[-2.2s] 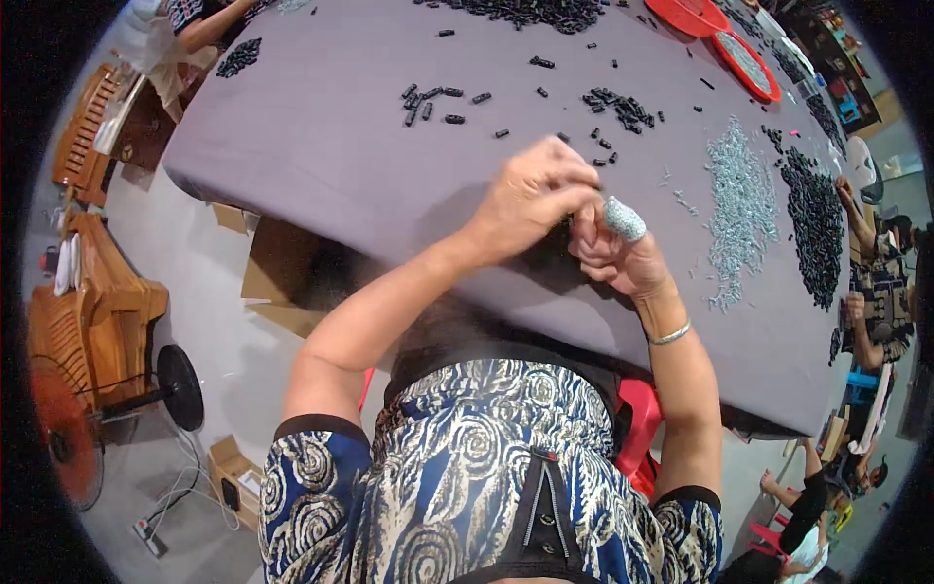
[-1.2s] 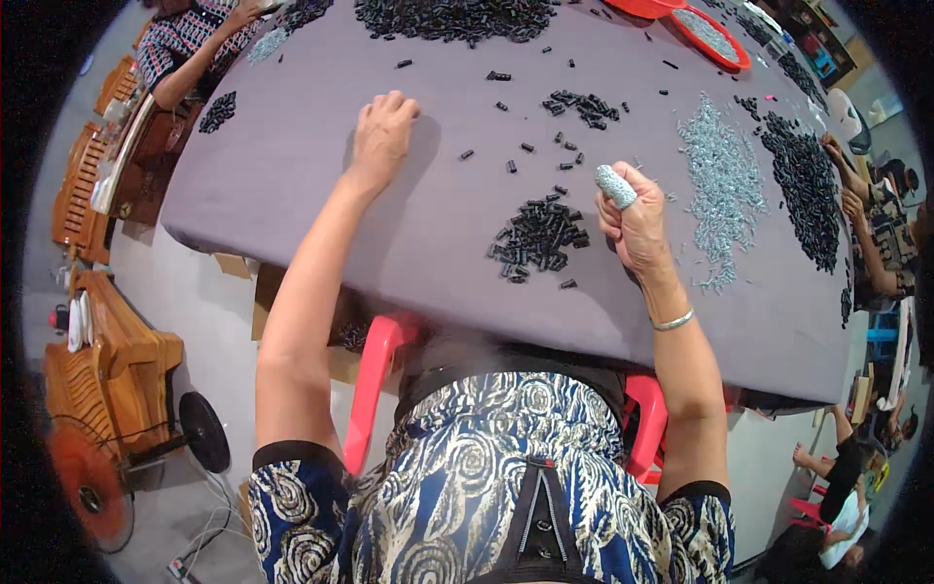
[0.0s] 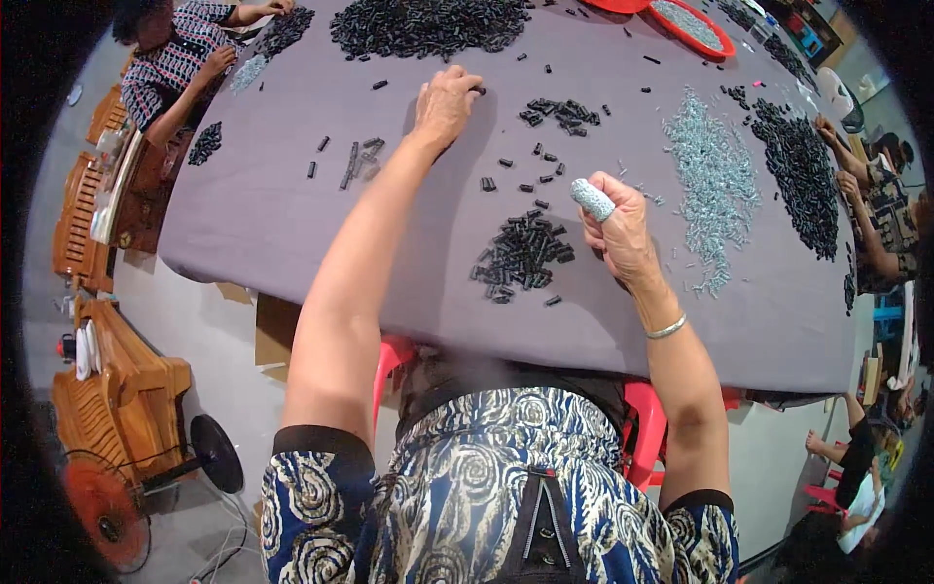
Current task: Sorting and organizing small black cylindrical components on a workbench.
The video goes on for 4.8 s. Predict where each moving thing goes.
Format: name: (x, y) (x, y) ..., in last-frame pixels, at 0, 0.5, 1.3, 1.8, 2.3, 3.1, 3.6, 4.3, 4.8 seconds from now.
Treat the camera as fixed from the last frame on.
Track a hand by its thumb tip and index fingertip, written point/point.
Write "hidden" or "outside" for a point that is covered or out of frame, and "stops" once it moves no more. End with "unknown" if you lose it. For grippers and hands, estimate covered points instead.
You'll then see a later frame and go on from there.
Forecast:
long black cylindrical component: (479, 91) (472, 92) (383, 125) (372, 118) stops
black cylindrical component: hidden hidden hidden hidden hidden hidden hidden (506, 164) (523, 208)
left hand: (474, 94)/(480, 82) (466, 99)/(468, 91) (378, 131)/(380, 121) (495, 144)/(490, 123) (518, 112)/(519, 88) (484, 147)/(490, 124) (487, 158)/(493, 141) (499, 170)/(505, 160) (514, 207)/(527, 203)
right hand: (579, 189)/(589, 206) (573, 190)/(584, 210) (573, 190)/(583, 210) (578, 192)/(590, 212) (574, 188)/(587, 208) (606, 172)/(613, 188) (612, 170)/(619, 185) (693, 154)/(693, 148) (630, 183)/(625, 173)

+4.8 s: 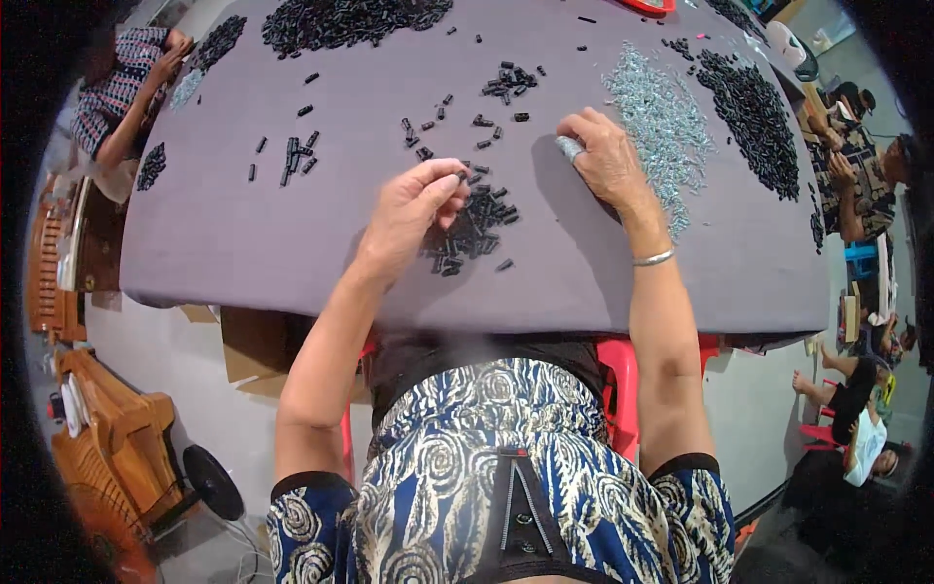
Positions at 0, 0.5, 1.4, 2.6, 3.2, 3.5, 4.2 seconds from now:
black cylindrical component: (463, 177) (472, 181) (493, 193) (510, 208) (419, 152) (434, 158) (455, 166)
left hand: (453, 177)/(467, 171) (465, 184)/(478, 175) (488, 204)/(497, 187) (498, 217)/(509, 205) (412, 157)/(420, 147) (424, 162)/(439, 155) (440, 173)/(455, 162)
right hand: (574, 140)/(568, 131) (546, 145)/(547, 147) (498, 179)/(502, 178) (514, 196)/(521, 193) (485, 155)/(480, 148) (480, 160)/(480, 153) (472, 163)/(469, 154)

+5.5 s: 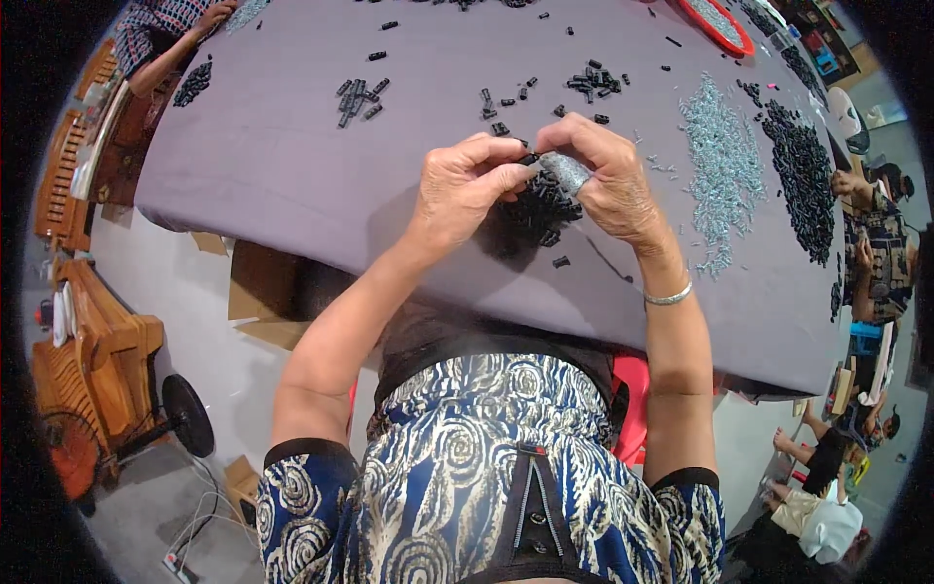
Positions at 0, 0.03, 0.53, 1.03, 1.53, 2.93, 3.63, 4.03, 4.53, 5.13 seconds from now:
left hand: (525, 171)/(530, 154) (524, 170)/(528, 154) (521, 163)/(532, 165) (524, 164)/(535, 166) (525, 158)/(538, 159) (544, 156)/(555, 136) (540, 148)/(551, 148) (506, 126)/(543, 126) (515, 165)/(526, 139) (541, 175)/(539, 154)
right hand: (553, 165)/(548, 147) (552, 166)/(548, 147) (552, 167)/(547, 152) (555, 170)/(549, 154) (562, 163)/(549, 145) (558, 133)/(538, 180) (543, 139)/(532, 174) (559, 132)/(548, 190) (570, 133)/(548, 186) (567, 138)/(518, 175)

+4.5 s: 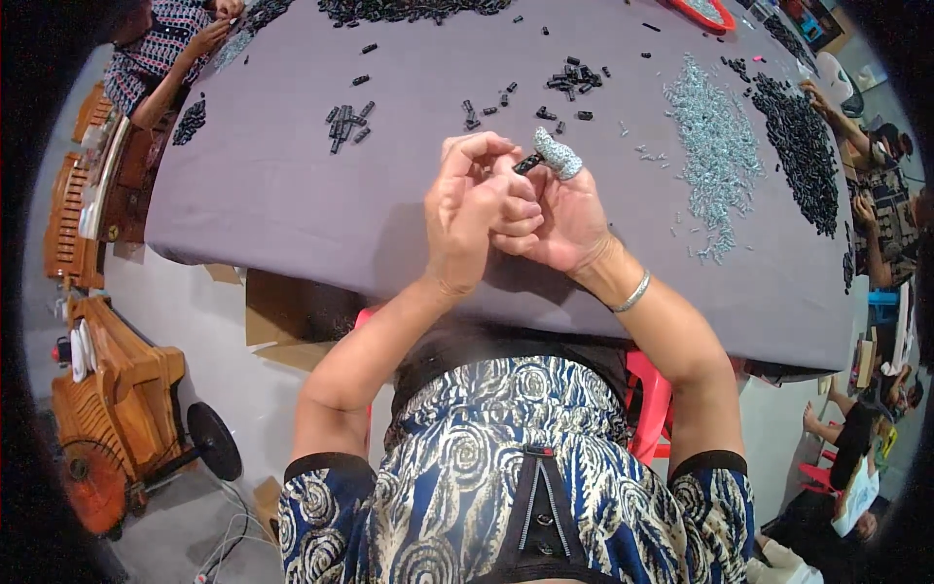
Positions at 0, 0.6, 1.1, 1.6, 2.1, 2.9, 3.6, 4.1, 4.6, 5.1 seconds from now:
black cylindrical component: (527, 164) (518, 169) (514, 177) (519, 176) (524, 176) (512, 178) hidden hidden hidden hidden
black cylindrical component: (584, 115) (584, 115) (584, 115) (584, 115) (584, 115) (584, 115) (584, 115) (580, 115) (555, 159) (549, 177)
left hand: (496, 172)/(506, 146) (525, 179)/(520, 159) (551, 186)/(548, 157) (546, 178)/(537, 145) (540, 195)/(521, 166) (526, 189)/(517, 168) (360, 125)/(350, 108) (468, 140)/(468, 121) (529, 171)/(534, 139) (543, 189)/(546, 167)
right hand: (548, 134)/(532, 189) (546, 140)/(501, 182) (556, 160)/(509, 174) (536, 142)/(512, 171) (544, 148)/(531, 194) (531, 143)/(514, 184) (638, 105)/(631, 101) (599, 120)/(592, 110) (572, 170)/(569, 153) (561, 186)/(562, 167)

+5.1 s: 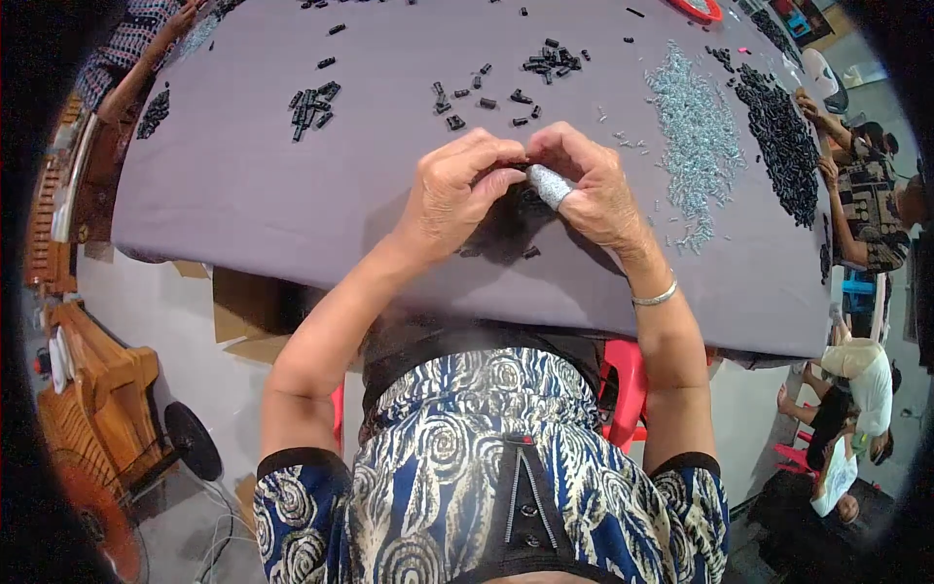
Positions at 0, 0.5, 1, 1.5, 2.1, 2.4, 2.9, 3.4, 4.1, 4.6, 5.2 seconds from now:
black cylindrical component: (522, 165) (515, 163) (506, 156) (506, 157) (492, 142) (491, 143) (472, 132) (458, 129) (479, 141) stops
left hand: (516, 176)/(519, 154) (506, 174)/(510, 156) (494, 167)/(501, 155) (496, 167)/(501, 155) (490, 155)/(493, 137) (486, 153)/(493, 138) (472, 144)/(475, 131) (459, 138)/(458, 127) (478, 149)/(479, 135) (482, 154)/(482, 139) (481, 157)/(483, 140)
right hand: (534, 173)/(536, 153) (538, 172)/(531, 148) (640, 108)/(639, 101) (606, 104)/(613, 98) (509, 125)/(509, 125) (504, 130)/(507, 130) (541, 110)/(539, 106) (555, 105)/(552, 94) (519, 126)/(507, 117) (506, 134)/(495, 125) (500, 143)/(494, 129)

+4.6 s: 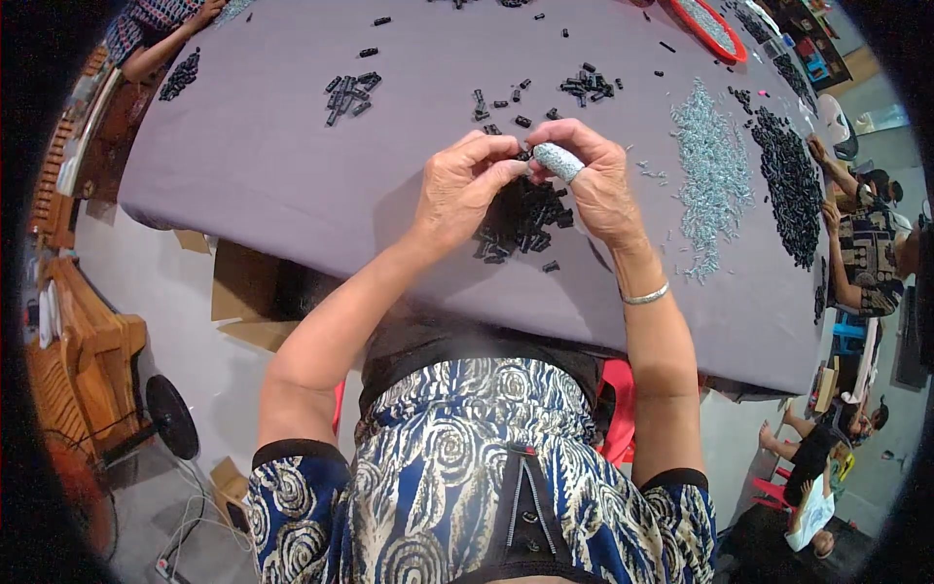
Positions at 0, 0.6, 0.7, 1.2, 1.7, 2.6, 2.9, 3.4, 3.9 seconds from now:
black cylindrical component: (522, 155) (520, 157) (520, 156) (520, 147) (549, 164) (408, 109) (402, 98) (391, 78) (391, 78)
left hand: (516, 166)/(516, 151) (513, 168)/(517, 152) (510, 168)/(516, 152) (512, 159)/(517, 146) (542, 179)/(549, 156) (406, 102)/(399, 80) (446, 116)/(444, 87) (518, 156)/(518, 130) (519, 163)/(520, 152)
right hand: (542, 149)/(533, 139) (534, 158)/(531, 143) (535, 157)/(530, 144) (554, 143)/(541, 137) (570, 144)/(536, 176) (572, 126)/(570, 129) (536, 122)/(535, 112) (535, 141)/(535, 135) (540, 168)/(541, 156)

